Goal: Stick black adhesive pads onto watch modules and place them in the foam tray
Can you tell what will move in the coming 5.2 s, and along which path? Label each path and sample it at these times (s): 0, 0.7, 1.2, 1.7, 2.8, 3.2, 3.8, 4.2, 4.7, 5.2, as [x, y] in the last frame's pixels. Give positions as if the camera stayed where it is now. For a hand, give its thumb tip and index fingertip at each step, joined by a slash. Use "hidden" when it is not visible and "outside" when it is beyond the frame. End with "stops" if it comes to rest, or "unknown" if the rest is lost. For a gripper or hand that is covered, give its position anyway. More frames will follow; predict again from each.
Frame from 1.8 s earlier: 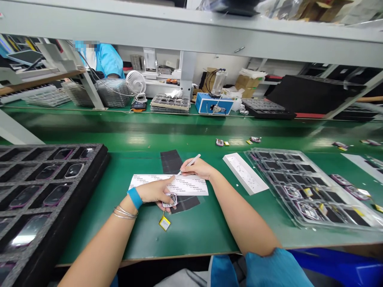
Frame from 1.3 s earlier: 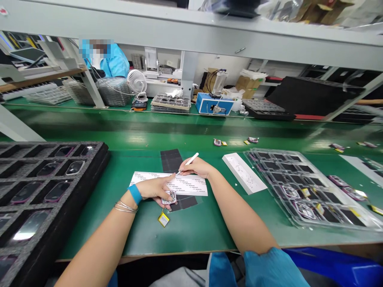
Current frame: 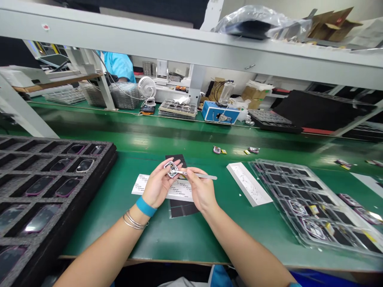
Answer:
metal tweezers: [199, 175] [200, 175] [198, 175] [199, 171] [290, 178] [208, 140] [195, 174] [196, 179] [193, 179] [189, 179]
purple watch module with yellow battery: [172, 170] [171, 169] [171, 168] [176, 172] [289, 189] stops
purple watch module with yellow battery: [217, 150] [217, 150] [217, 150] [217, 150] [217, 150] [211, 143] [176, 163] [185, 172] [190, 177] [191, 179]
left hand: [172, 166]/[173, 158] [171, 166]/[173, 158] [175, 170]/[173, 158] [181, 178]/[169, 154] [184, 178]/[168, 155] [177, 175]/[164, 153] [185, 175]/[183, 161] [179, 179]/[183, 164] stops
right hand: [188, 170]/[189, 169] [187, 171]/[188, 170] [186, 172]/[186, 171] [185, 174]/[185, 166] [293, 188]/[281, 182] [203, 148]/[209, 147] [186, 177]/[184, 161] [184, 181]/[182, 178] [178, 183]/[180, 183] [176, 184]/[179, 184]

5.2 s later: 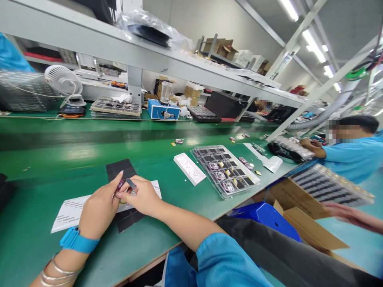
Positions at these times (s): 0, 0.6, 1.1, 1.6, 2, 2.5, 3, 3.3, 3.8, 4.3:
metal tweezers: [130, 185] [128, 187] [128, 187] [127, 186] [130, 187] [179, 154] [136, 188] [140, 183] [138, 184] [136, 185]
purple watch module with yellow battery: [120, 187] [122, 188] [120, 190] [121, 187] [121, 189] [107, 189] [111, 196] [113, 192] stops
left hand: [118, 190]/[123, 174] [119, 190]/[126, 170] [118, 190]/[123, 174] [118, 190]/[125, 173] [117, 191]/[122, 175] [122, 184]/[123, 174] [127, 193]/[133, 185] [125, 191]/[131, 184] [124, 190]/[128, 180] [126, 191]/[130, 180]
right hand: [113, 197]/[119, 195] [116, 196]/[119, 194] [116, 196]/[119, 192] [116, 196]/[119, 193] [120, 193]/[121, 195] [176, 159]/[173, 158] [127, 190]/[121, 188] [133, 186]/[129, 186] [131, 187]/[129, 185] [129, 187]/[127, 187]

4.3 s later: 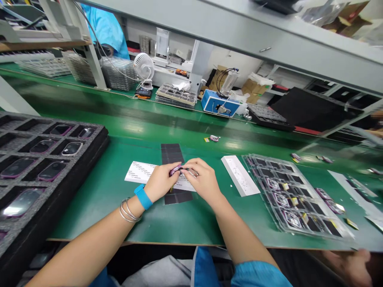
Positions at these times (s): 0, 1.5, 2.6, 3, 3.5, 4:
metal tweezers: [190, 171] [193, 170] [189, 174] [189, 176] [192, 167] [205, 128]
purple watch module with yellow battery: [214, 138] [214, 138] [214, 138] [214, 138] [214, 138] [193, 134]
left hand: [179, 171]/[182, 163] [179, 172]/[182, 165] [180, 170]/[184, 166] [178, 169]/[183, 167] [182, 171]/[182, 167] [186, 170]/[181, 165]
right hand: [184, 169]/[182, 169] [188, 171]/[188, 174] [186, 170]/[179, 171] [183, 171]/[179, 171] [178, 167]/[180, 168] [204, 133]/[204, 131]

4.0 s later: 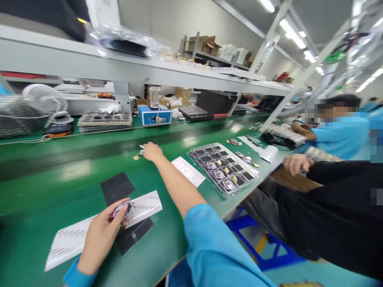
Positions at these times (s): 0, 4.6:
purple watch module with yellow battery: [143, 152] [164, 159]

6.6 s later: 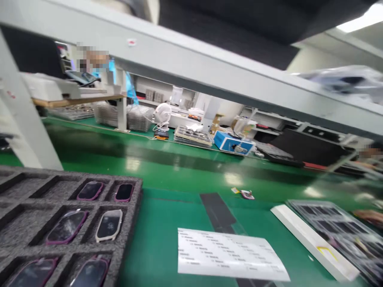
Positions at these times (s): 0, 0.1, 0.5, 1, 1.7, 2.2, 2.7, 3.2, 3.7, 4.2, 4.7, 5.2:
metal tweezers: hidden hidden hidden [258, 193] [320, 265] [308, 273] [291, 269] [347, 261] outside [306, 265] [292, 262] [289, 259]
purple watch module with yellow battery: [247, 195] [247, 195] [242, 192] [235, 188] [239, 252] [239, 261] [236, 263] [232, 252] [228, 247] [238, 257] [234, 259] [234, 257]

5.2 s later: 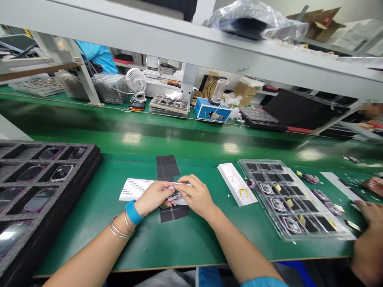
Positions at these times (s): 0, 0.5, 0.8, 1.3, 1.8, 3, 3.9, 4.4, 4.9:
metal tweezers: [184, 189] [188, 187] [188, 184] [197, 180] [207, 185] [183, 170] [202, 172] [193, 180] [192, 180]
purple watch module with yellow battery: [174, 194] [171, 188] [172, 187] [177, 190] [179, 193] [165, 202] [169, 187] [164, 177] [164, 176]
left hand: [179, 190]/[183, 190] [176, 186]/[179, 191] [176, 188]/[179, 191] [180, 187]/[185, 186] [184, 196]/[186, 190] [170, 203]/[166, 186] [173, 192]/[177, 180] [165, 175]/[167, 166] [165, 175]/[167, 167]
right hand: [180, 187]/[173, 188] [178, 186]/[174, 184] [177, 185]/[176, 184] [181, 180]/[178, 182] [195, 172]/[189, 171] [171, 180]/[172, 178] [196, 168]/[197, 166] [177, 178]/[179, 175] [175, 178]/[176, 176]

